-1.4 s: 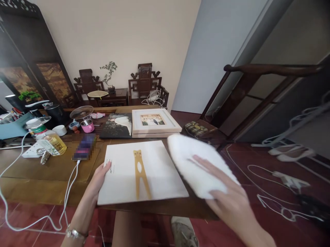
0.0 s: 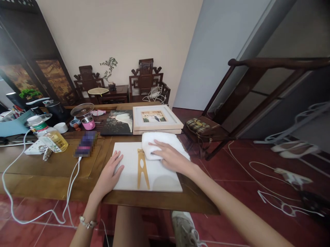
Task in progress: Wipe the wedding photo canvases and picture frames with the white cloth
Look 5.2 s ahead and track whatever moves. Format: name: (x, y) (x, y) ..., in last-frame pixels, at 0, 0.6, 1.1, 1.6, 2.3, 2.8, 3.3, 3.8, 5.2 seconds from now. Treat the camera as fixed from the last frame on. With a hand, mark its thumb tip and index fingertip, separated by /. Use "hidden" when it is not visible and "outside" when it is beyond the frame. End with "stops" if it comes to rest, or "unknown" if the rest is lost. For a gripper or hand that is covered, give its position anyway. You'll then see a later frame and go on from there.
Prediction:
white cloth: (163, 146) (174, 172) (170, 161) (165, 153) (168, 164) (158, 182) (147, 149) (149, 168) (143, 146)
right hand: (169, 159)/(151, 156) (186, 191)/(165, 191) (170, 175)/(160, 174) (163, 164)/(155, 163) (166, 179)/(157, 178) (154, 206)/(141, 203) (141, 164)/(134, 163) (146, 185)/(133, 182) (134, 148)/(132, 149)

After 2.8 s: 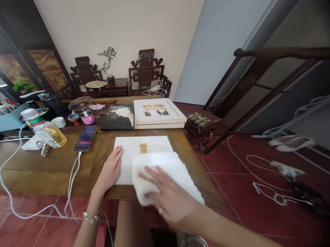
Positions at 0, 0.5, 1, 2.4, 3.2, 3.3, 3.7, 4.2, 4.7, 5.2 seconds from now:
white cloth: (161, 176) (150, 144) (152, 163) (145, 141) (175, 154) (167, 141) (181, 166) (166, 139) (183, 176) (165, 141)
right hand: (158, 200)/(144, 198) (144, 159)/(136, 158) (149, 180)/(136, 177) (136, 143)/(133, 144) (173, 165)/(165, 164) (167, 151)/(160, 149) (180, 184)/(171, 186) (162, 147)/(155, 147) (181, 194)/(172, 197) (157, 150)/(150, 150)

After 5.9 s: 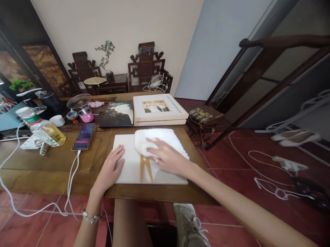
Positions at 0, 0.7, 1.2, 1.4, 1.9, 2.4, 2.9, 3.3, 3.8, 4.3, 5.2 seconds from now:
white cloth: (159, 143) (153, 146) (156, 180) (151, 149) (156, 182) (139, 151) (151, 146) (127, 137) (174, 141) (174, 156) (171, 149)
right hand: (153, 157)/(145, 156) (148, 161)/(140, 159) (145, 208)/(136, 203) (141, 164)/(137, 162) (145, 208)/(137, 207) (129, 172)/(121, 168) (140, 156)/(136, 156) (117, 143)/(116, 143) (165, 143)/(162, 142) (171, 170)/(166, 164) (168, 166)/(161, 161)

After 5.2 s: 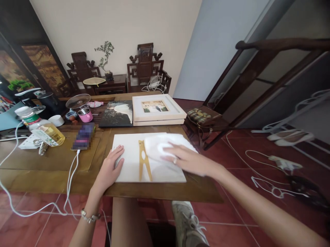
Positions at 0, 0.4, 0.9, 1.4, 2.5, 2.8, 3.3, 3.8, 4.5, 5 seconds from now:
white cloth: (169, 148) (167, 143) (166, 151) (158, 173) (148, 146) (141, 146) (152, 155) (151, 176) (130, 134) (172, 150)
left hand: (124, 159)/(126, 150) (124, 159)/(126, 150) (124, 158)/(127, 149) (124, 159)/(127, 150) (123, 158)/(127, 149) (115, 153)/(119, 141) (124, 158)/(127, 149) stops
right hand: (166, 164)/(160, 160) (162, 154)/(157, 150) (155, 154)/(152, 155) (151, 196)/(141, 195) (137, 163)/(131, 159) (128, 163)/(124, 159) (144, 170)/(138, 170) (140, 201)/(133, 196) (120, 141)/(119, 141) (168, 161)/(165, 160)

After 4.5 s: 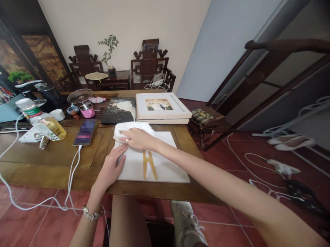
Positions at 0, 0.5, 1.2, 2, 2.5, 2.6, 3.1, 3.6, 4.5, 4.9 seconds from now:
white cloth: (133, 132) (177, 150) (167, 134) (166, 138) (162, 184) (160, 174) (157, 152) (152, 141) (152, 137) (152, 177)
left hand: (126, 156)/(130, 147) (126, 156)/(130, 147) (126, 156)/(129, 147) (126, 156)/(129, 147) (126, 156)/(130, 147) (126, 156)/(129, 147) (126, 156)/(129, 147) (126, 157)/(129, 147) (125, 154)/(128, 144) (120, 153)/(125, 140)
right hand: (123, 138)/(122, 138) (173, 161)/(168, 159) (159, 138)/(156, 140) (156, 140)/(153, 142) (155, 213)/(149, 213) (153, 199)/(146, 199) (141, 171)/(138, 168) (148, 160)/(134, 153) (144, 151)/(134, 145) (138, 204)/(130, 197)

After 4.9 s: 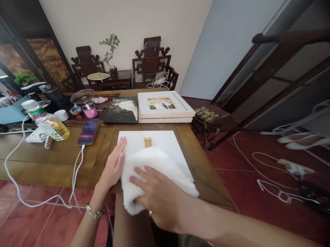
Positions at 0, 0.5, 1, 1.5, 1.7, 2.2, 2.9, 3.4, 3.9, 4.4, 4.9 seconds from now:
white cloth: (155, 176) (137, 131) (166, 130) (187, 171) (180, 151) (182, 152) (172, 134) (189, 170) (180, 151) (167, 136) (175, 178)
left hand: (122, 152)/(127, 139) (130, 156)/(132, 145) (129, 153)/(132, 145) stops
right hand: (141, 203)/(133, 196) (134, 141)/(127, 139) (164, 139)/(154, 135) (201, 198)/(187, 198) (178, 166)/(173, 168) (180, 168)/(171, 168) (167, 141)/(162, 141) (193, 189)/(180, 190) (180, 166)/(168, 167) (158, 144)/(153, 145) (178, 204)/(159, 203)

